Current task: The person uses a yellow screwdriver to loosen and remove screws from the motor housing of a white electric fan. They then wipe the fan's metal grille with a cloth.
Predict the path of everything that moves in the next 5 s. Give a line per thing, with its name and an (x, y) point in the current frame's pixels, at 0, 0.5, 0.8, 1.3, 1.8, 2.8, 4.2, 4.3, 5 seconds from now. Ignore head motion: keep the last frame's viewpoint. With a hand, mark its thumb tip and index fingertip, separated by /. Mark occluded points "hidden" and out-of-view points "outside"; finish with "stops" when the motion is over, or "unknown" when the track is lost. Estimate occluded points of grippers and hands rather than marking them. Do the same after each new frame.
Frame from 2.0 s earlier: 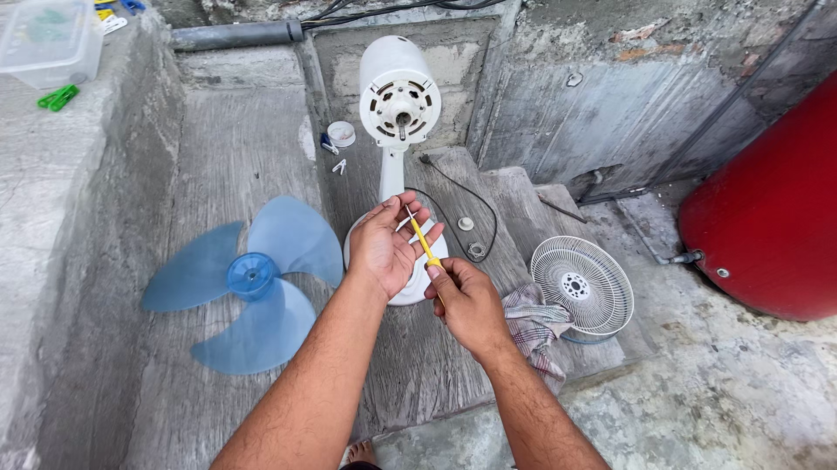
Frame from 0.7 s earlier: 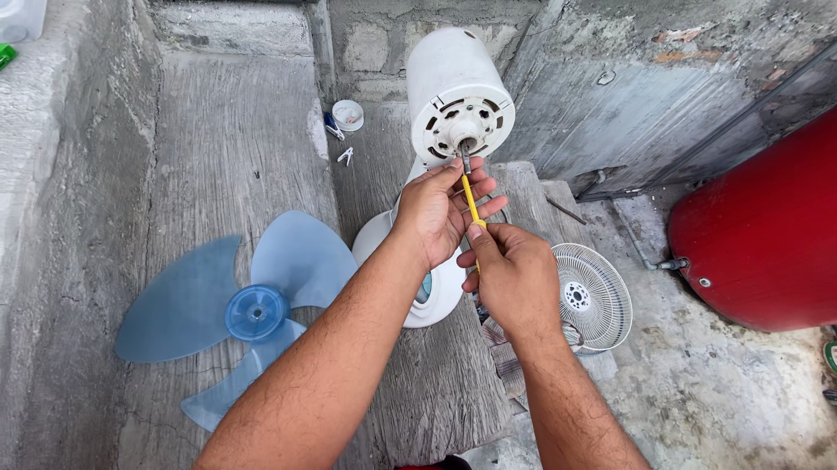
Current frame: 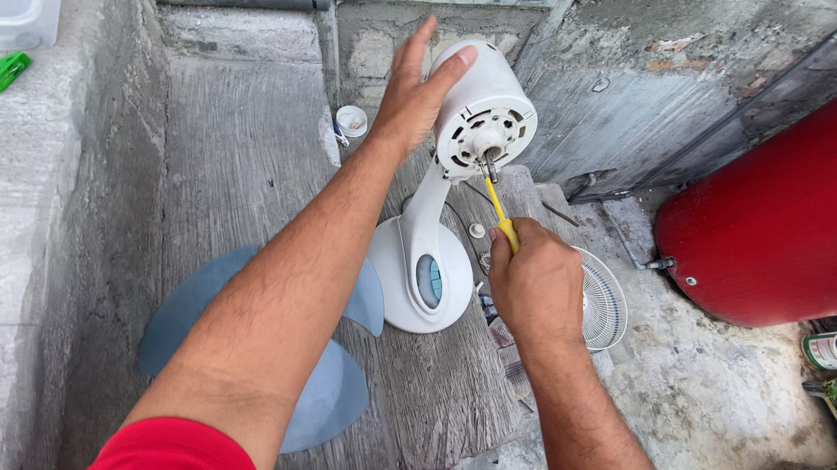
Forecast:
yellow screwdriver: (502, 219) (512, 221) (519, 222) (519, 223) (515, 227) (529, 217) (512, 221) (517, 220) (502, 225)
left hand: (468, 58)/(431, 16) (489, 79)/(447, 34) (485, 80)/(441, 36) (478, 81)/(443, 39) (476, 80)/(429, 38) stops
right hand: (492, 231)/(510, 229) (521, 238)/(548, 219) (541, 223)/(549, 220) (544, 234)/(551, 238) (541, 240)/(535, 250) (554, 232)/(563, 251) (526, 233)/(547, 235) (519, 236)/(540, 237) (520, 254)/(506, 275)

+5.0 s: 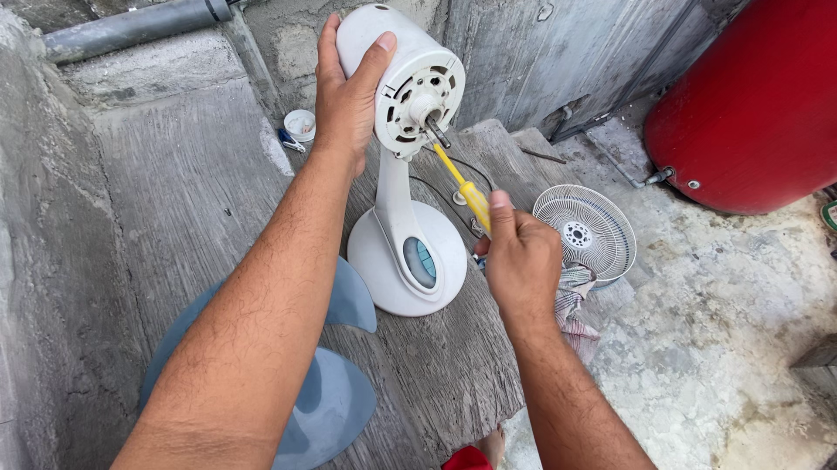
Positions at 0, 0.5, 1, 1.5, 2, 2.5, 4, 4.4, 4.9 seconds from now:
left hand: (386, 49)/(334, 19) (388, 52)/(333, 22) (387, 51)/(331, 19) (385, 53)/(333, 25) (385, 53)/(333, 25) (386, 52)/(333, 22) (387, 50)/(332, 20) (391, 48)/(338, 17) (311, 65)/(343, 71)
right hand: (493, 215)/(488, 240) (515, 200)/(505, 230) (485, 197)/(512, 193) (513, 195)/(502, 233) (494, 197)/(525, 187) (506, 210)/(500, 232) (506, 185)/(517, 190) (476, 209)/(506, 196) (472, 216)/(506, 198)

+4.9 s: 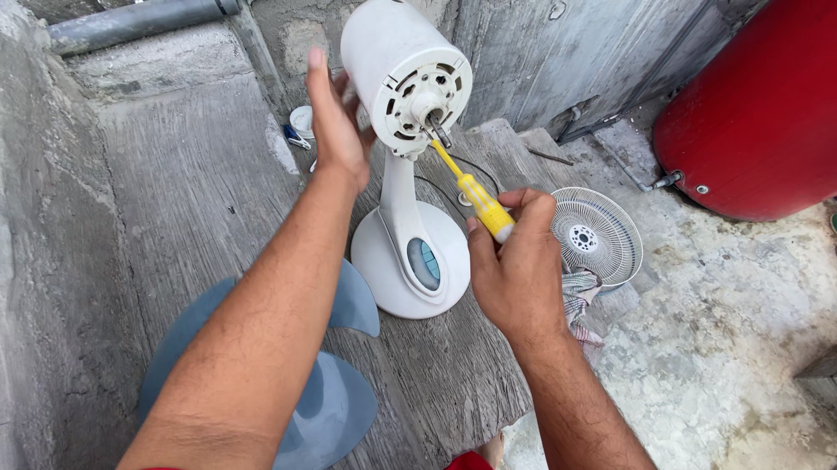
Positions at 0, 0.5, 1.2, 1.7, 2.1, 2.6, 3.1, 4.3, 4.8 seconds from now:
yellow screwdriver: (469, 188) (452, 197) (451, 195) (449, 192) (455, 192) (458, 190) (457, 192) (457, 192) (482, 221)
left hand: (314, 59)/(347, 66) (353, 99)/(408, 92) (366, 101)/(406, 99) (362, 104)/(401, 101) (408, 139)/(381, 87) (429, 144)/(400, 100) (423, 145)/(407, 112) (422, 151)/(406, 111) (423, 153)/(404, 115)
right hand: (473, 220)/(508, 204) (463, 222)/(494, 219) (456, 195)/(480, 194) (458, 202)/(480, 195) (461, 215)/(489, 201) (467, 206)/(496, 187) (464, 207)/(481, 192) (452, 201)/(470, 198) (492, 220)/(473, 227)

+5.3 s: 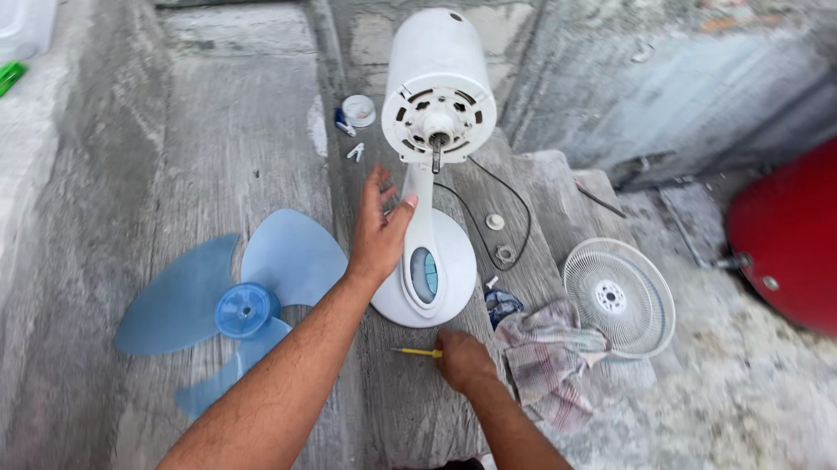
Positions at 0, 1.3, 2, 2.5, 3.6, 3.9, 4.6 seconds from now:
yellow screwdriver: (432, 352) (436, 322) stops
white electric fan body: (435, 137) (453, 138) (469, 123) (483, 96) (486, 97) (465, 107) (446, 111)
left hand: (413, 199)/(379, 163) (439, 178)/(426, 73) (463, 185)/(404, 54) (427, 57)/(432, 40) (411, 36)/(423, 24) (414, 29)/(420, 20) (447, 120)/(398, 11)
right hand: (438, 356)/(442, 346) (459, 172)/(495, 43) (460, 162)/(458, 117) (461, 158)/(497, 89) (455, 155)/(486, 101) (461, 152)/(484, 103) (494, 76)/(487, 35)

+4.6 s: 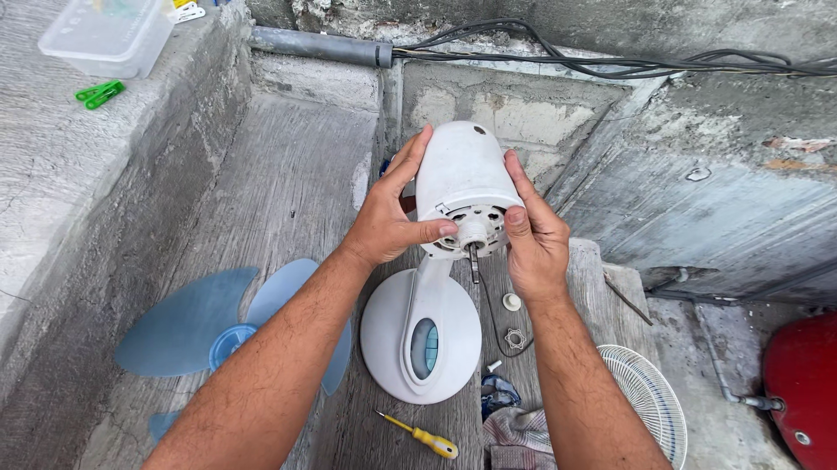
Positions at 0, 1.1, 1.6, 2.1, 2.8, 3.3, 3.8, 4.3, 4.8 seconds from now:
yellow screwdriver: (421, 435) (421, 435) (421, 435) (421, 435) (421, 435) (421, 435) (420, 433) (453, 393) (429, 434)
small metal screw: (290, 214) (290, 214) hidden hidden hidden hidden hidden hidden (400, 300)
left hand: (458, 237)/(428, 128) (445, 235)/(432, 130) (445, 238)/(430, 129) (440, 235)/(442, 132) (421, 205)/(410, 165) (299, 211)/(279, 202) (283, 211)/(279, 206) (278, 218)/(273, 211) (391, 301)/(403, 284)
right hand: (511, 207)/(512, 162) (493, 233)/(503, 148) (496, 237)/(507, 149) (488, 232)/(511, 159) (502, 242)/(522, 175) (406, 357)/(415, 366) (426, 445)/(434, 429) (445, 389)/(457, 378) (433, 421)/(442, 403)

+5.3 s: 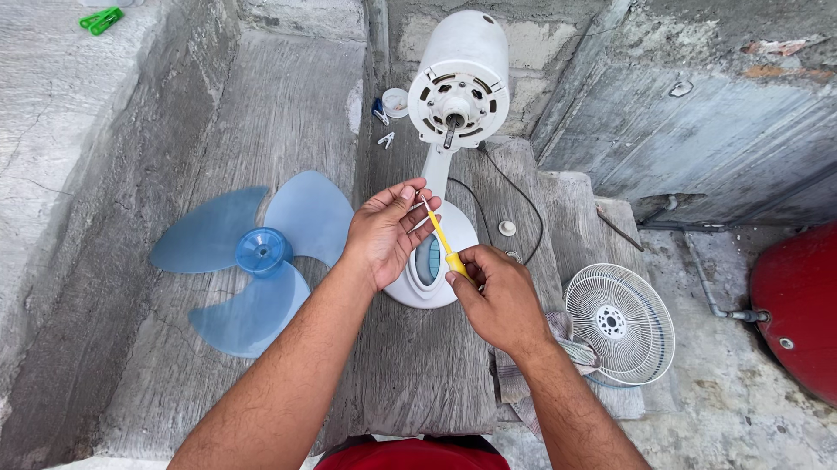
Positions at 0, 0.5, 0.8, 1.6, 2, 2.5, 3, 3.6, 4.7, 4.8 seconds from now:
yellow screwdriver: (452, 258) (492, 260) (521, 250) (450, 165) (399, 147) (427, 133) (480, 137) (498, 160) (461, 139) (472, 150)
small metal screw: (418, 193) (439, 191) (454, 182) (479, 124) (472, 119) (470, 111) (479, 116) stops
left hand: (407, 189)/(422, 184) (429, 185)/(445, 188) (448, 176)/(463, 179) (472, 141)/(492, 135) (407, 112)/(398, 96) (480, 100)/(485, 46) stops
right hand: (451, 276)/(459, 267) (472, 277)/(480, 263) (484, 272)/(499, 251) (478, 206)/(482, 212) (470, 196)/(483, 201) (486, 188)/(507, 165) (512, 185)/(540, 183) (528, 200)/(555, 206) (502, 205)/(535, 210) (525, 203)/(531, 224)

